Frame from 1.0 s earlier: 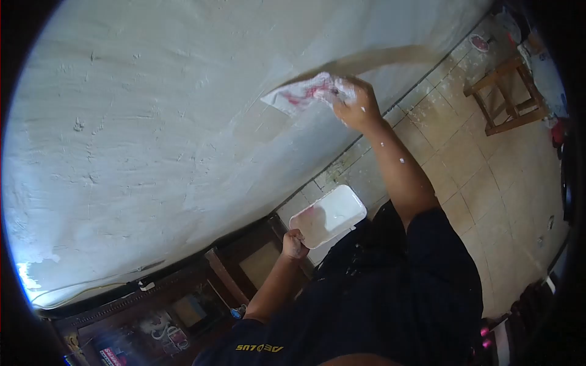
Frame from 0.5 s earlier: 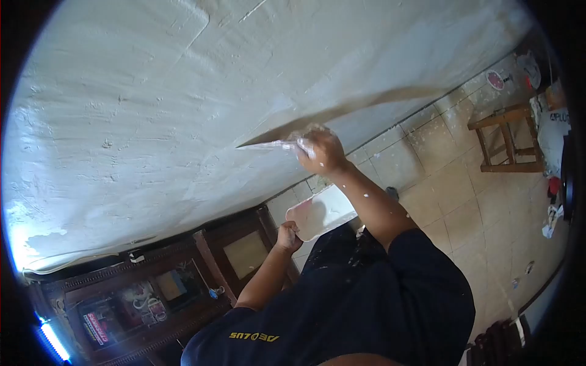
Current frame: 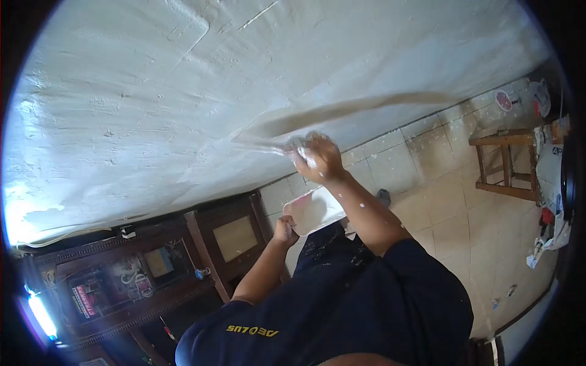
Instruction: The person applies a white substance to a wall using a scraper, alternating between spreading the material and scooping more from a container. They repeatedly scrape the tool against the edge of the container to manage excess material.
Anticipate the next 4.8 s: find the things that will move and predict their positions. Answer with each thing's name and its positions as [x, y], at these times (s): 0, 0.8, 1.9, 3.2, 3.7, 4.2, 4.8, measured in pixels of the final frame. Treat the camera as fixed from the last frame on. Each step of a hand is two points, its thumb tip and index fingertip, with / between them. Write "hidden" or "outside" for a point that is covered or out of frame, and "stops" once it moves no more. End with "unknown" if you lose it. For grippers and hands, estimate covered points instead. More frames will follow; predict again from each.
red scraper coated in white putty: [273, 148] [348, 111] [336, 122] [356, 119] [378, 115] [382, 89] [252, 183]
rectangular plastic putty container: [315, 210] [304, 217] [270, 218] [312, 205] [302, 211] [310, 210] [293, 215]
left hand: [294, 220]/[304, 212] [279, 231]/[289, 221] [249, 225]/[260, 211] [288, 218]/[299, 206] [279, 225]/[288, 217] [287, 223]/[298, 213] [275, 223]/[284, 214]
right hand: [307, 144]/[309, 140] [358, 121]/[357, 118] [336, 138]/[342, 131] [360, 132]/[362, 125] [376, 131]/[378, 126] [386, 107]/[388, 101] [264, 184]/[267, 178]

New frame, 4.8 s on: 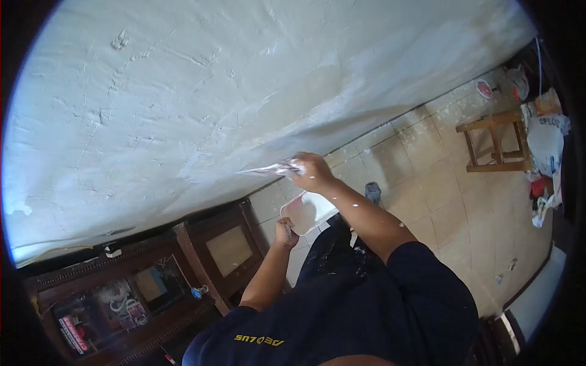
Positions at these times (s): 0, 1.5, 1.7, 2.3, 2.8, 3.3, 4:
red scraper coated in white putty: [275, 169] [441, 157] [442, 155] [425, 149] [420, 130] [405, 59] [437, 61]
rectangular plastic putty container: [310, 210] [410, 174] [401, 173] [377, 165] [362, 149] [357, 160] [351, 192]
left hand: [292, 220]/[300, 210] [376, 192]/[384, 184] [367, 192]/[375, 182] [344, 182]/[354, 171] [331, 166]/[342, 155] [327, 178]/[335, 170] [322, 209]/[332, 200]
right hand: [290, 169]/[292, 163] [453, 161]/[449, 142] [457, 163]/[453, 138] [447, 150]/[439, 147] [438, 132]/[438, 122] [417, 71]/[418, 66] [443, 76]/[442, 71]

